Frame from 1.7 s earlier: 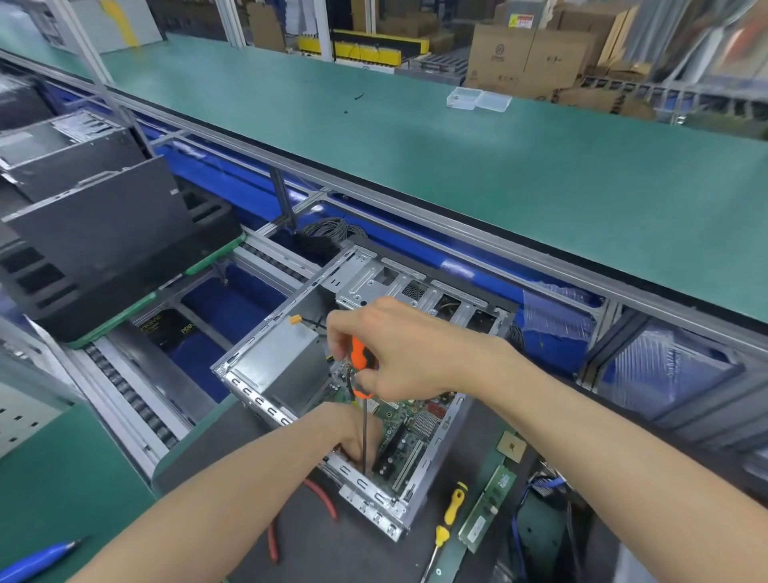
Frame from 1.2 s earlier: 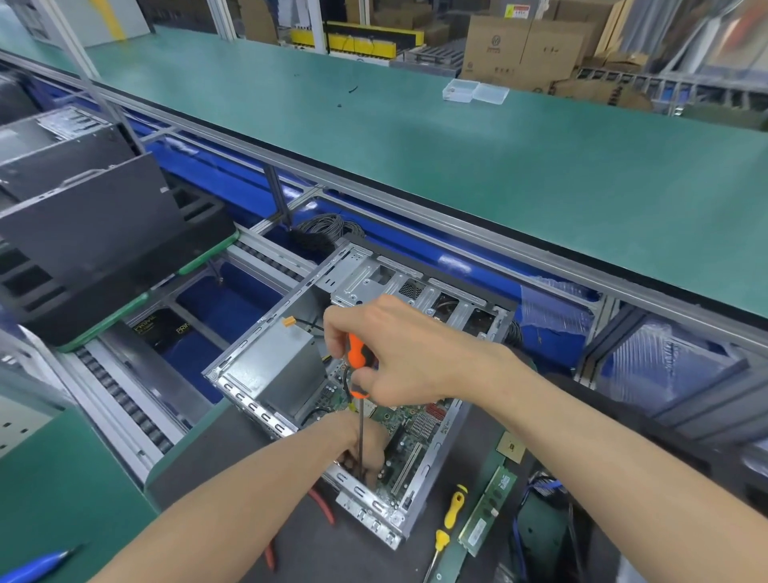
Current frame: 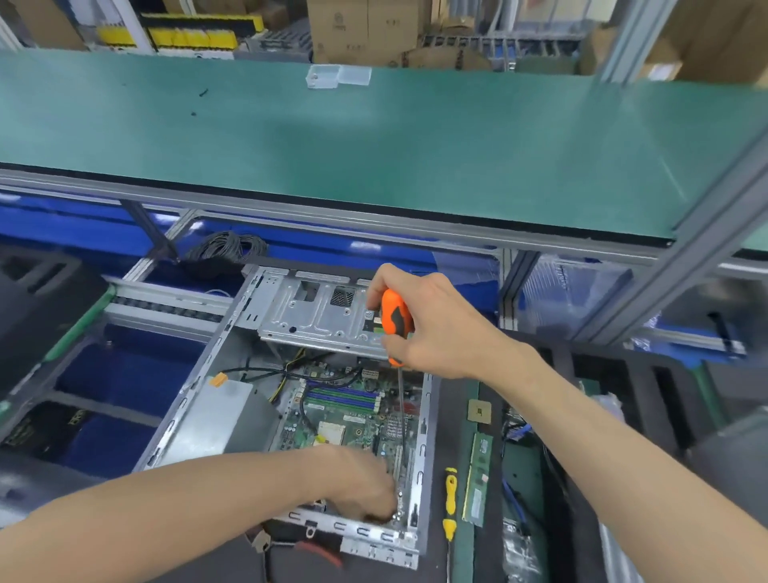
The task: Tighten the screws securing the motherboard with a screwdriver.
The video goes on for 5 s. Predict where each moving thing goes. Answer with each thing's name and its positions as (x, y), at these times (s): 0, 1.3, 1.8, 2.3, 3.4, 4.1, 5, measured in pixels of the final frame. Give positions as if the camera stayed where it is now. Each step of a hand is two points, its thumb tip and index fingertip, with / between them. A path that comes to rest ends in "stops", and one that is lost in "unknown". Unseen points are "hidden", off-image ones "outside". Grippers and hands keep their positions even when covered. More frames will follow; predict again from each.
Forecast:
orange-handled screwdriver: (396, 343) (389, 356) (402, 390) (395, 449) (379, 419) (395, 414) (382, 418)
left hand: (350, 506)/(349, 500) (358, 403)/(338, 409) (346, 508)/(312, 495) (343, 536)/(311, 526) (407, 532)/(410, 529) (399, 539)/(406, 534) (397, 545)/(404, 540)
right hand: (388, 334)/(374, 305) (373, 346)/(376, 317) (384, 375)/(390, 345) (374, 424)/(386, 413) (364, 398)/(372, 361) (375, 397)/(388, 366) (353, 386)/(383, 399)

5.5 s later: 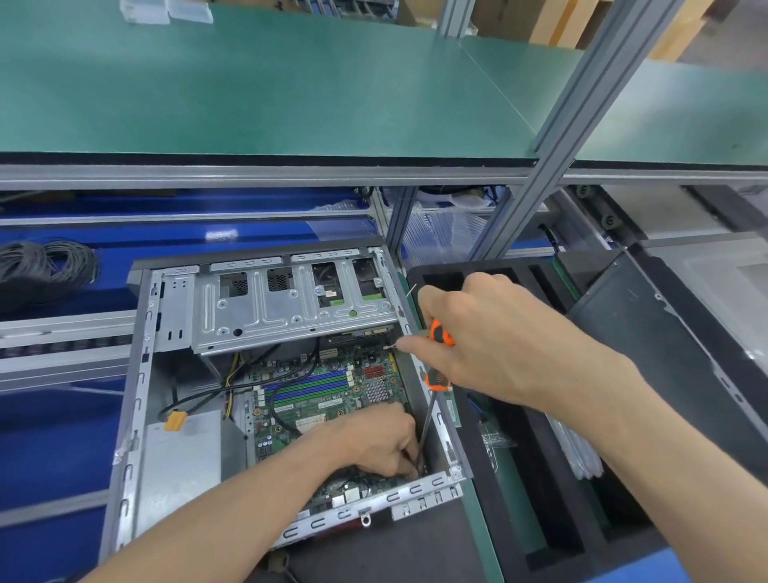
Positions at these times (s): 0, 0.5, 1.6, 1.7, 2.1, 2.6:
orange-handled screwdriver: (438, 373) (431, 370) (438, 384) (446, 381) (462, 401) (460, 404)
left hand: (414, 461)/(402, 463) (406, 472)/(391, 462) (390, 457)/(390, 454) (394, 457)/(396, 454) (397, 464)/(398, 457) (386, 463)/(379, 459)
right hand: (393, 339)/(439, 323) (430, 362)/(428, 361) (430, 396)/(428, 393) (407, 381)/(438, 369) (456, 420)/(444, 418) (421, 414)/(455, 395)

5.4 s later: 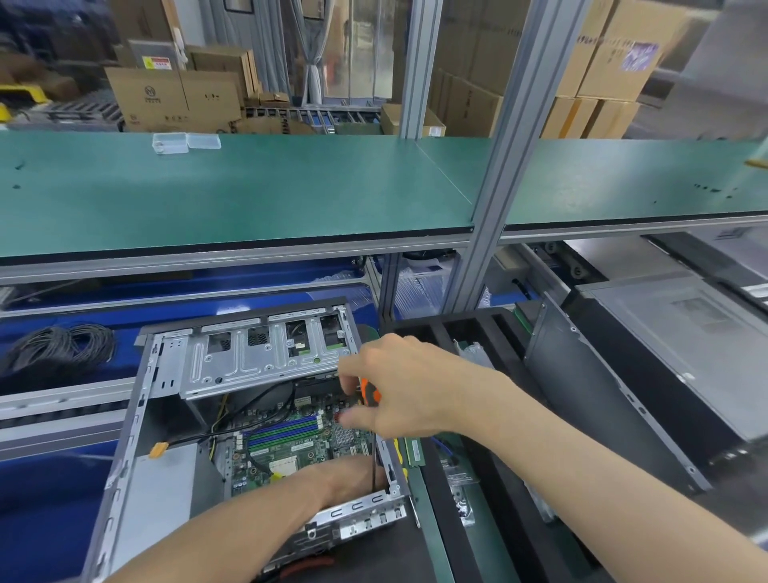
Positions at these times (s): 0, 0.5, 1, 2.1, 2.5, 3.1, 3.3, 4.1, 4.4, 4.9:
orange-handled screwdriver: (372, 397) (379, 415) (381, 403) (378, 395) (378, 410) (386, 379) (387, 354) (356, 357) (352, 353) (389, 307)
right hand: (349, 411)/(358, 395) (352, 390)/(375, 381) (386, 405)/(364, 398) (376, 395)/(366, 392) (385, 401)/(363, 395) (365, 363)/(377, 361) (375, 336)/(387, 333) (339, 365)/(361, 348) (340, 375)/(347, 399) (394, 331)/(396, 359)

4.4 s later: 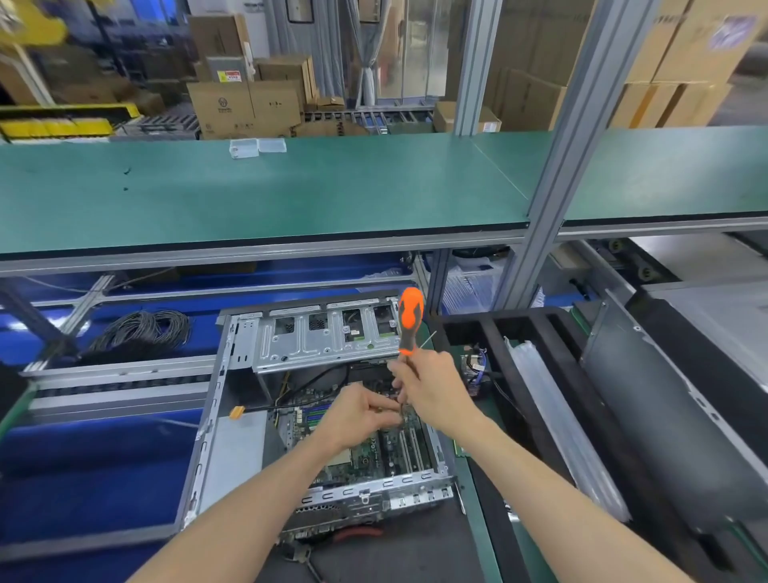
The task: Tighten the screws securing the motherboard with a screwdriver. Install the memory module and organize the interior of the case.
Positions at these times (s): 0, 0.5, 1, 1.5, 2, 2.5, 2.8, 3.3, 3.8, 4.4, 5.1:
orange-handled screwdriver: (408, 337) (445, 294) (459, 423) (445, 444) (457, 452) (457, 452) (457, 452) (457, 452) (457, 452) hidden hidden
left hand: (402, 415)/(403, 409) (390, 372)/(380, 390) (408, 368)/(439, 357) (430, 373)/(450, 355) (499, 416)/(532, 373) (471, 384)/(488, 377) (451, 372)/(469, 369) (424, 370)/(438, 366) (350, 403)/(352, 402) (331, 427)/(332, 417) (315, 397)/(314, 396)
right hand: (394, 358)/(400, 381) (447, 319)/(448, 346) (465, 458)/(473, 466) (457, 480)/(458, 486) (507, 402)/(484, 394) (554, 467)/(534, 481) (551, 466)/(533, 486) (537, 429)/(524, 445) (375, 399)/(372, 388) (375, 430)/(382, 419) (376, 435)/(380, 429)

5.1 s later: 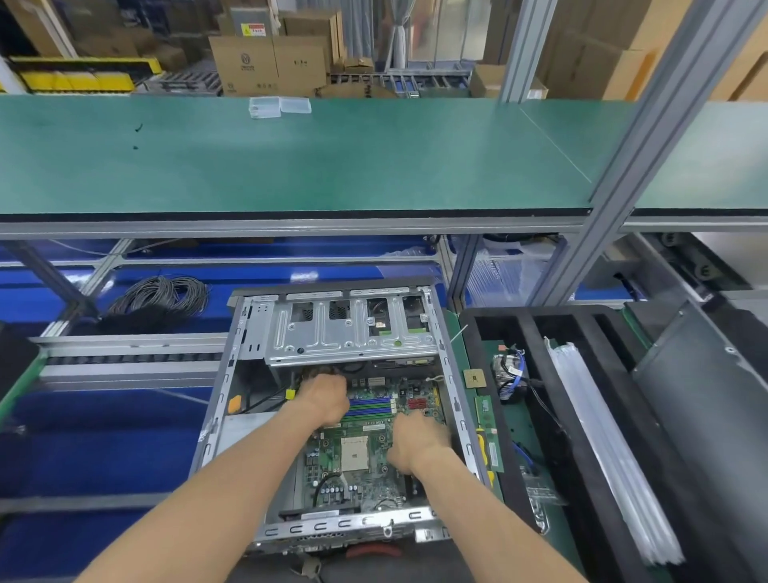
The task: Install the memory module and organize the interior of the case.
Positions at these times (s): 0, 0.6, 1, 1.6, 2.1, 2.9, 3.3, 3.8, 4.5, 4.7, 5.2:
green motherboard: (366, 447) (366, 447) (366, 447) (366, 447) (366, 447) (366, 447) (366, 447) (366, 447) (371, 429) (367, 430) (362, 421)
left hand: (332, 394)/(331, 392) (357, 376)/(351, 378) (355, 365)/(349, 357) (362, 405)/(334, 380) (333, 479)/(331, 472) (322, 478)/(328, 485) (336, 477)/(341, 485) (311, 441)/(318, 434) (308, 454)/(316, 438) (301, 443)/(312, 424) (314, 469)/(311, 439)
right hand: (398, 445)/(403, 437) (386, 419)/(399, 379) (390, 416)/(399, 379) (357, 502)/(366, 475) (391, 489)/(369, 478) (374, 500)/(364, 481) (375, 487)/(373, 480) (386, 494)/(371, 476) (387, 470)/(381, 474) (389, 475)/(383, 471) (393, 460)/(380, 453)

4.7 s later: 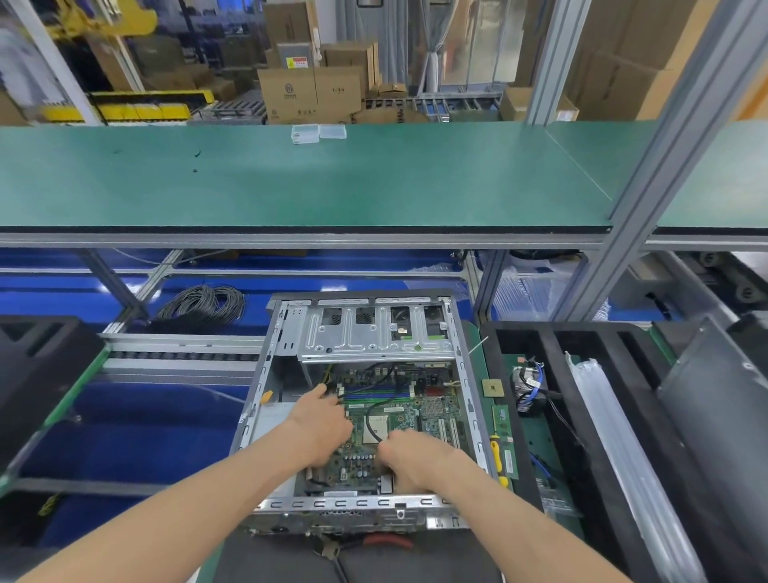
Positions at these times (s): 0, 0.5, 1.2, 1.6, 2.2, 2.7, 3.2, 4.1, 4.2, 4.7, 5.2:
green motherboard: (386, 427) (381, 419) (381, 417) (380, 414) (378, 406) (376, 411) (373, 403) (386, 400) stops
left hand: (326, 433)/(336, 418) (336, 459)/(335, 432) (346, 458)/(361, 415) (340, 446)/(355, 420) (353, 458)/(356, 435) (366, 472)/(371, 463) (355, 436)/(361, 398) (328, 413)/(353, 389) (328, 408)/(350, 392) (324, 406)/(349, 386) (321, 393)/(348, 379)
right hand: (404, 468)/(400, 465) (408, 455)/(397, 448) (409, 450)/(387, 423) (396, 439)/(412, 458) (397, 449)/(389, 421) (400, 443)/(389, 419) (390, 430)/(384, 406) (431, 397)/(429, 398) (416, 418)/(422, 404) (442, 421)/(423, 387) (435, 418)/(420, 390)

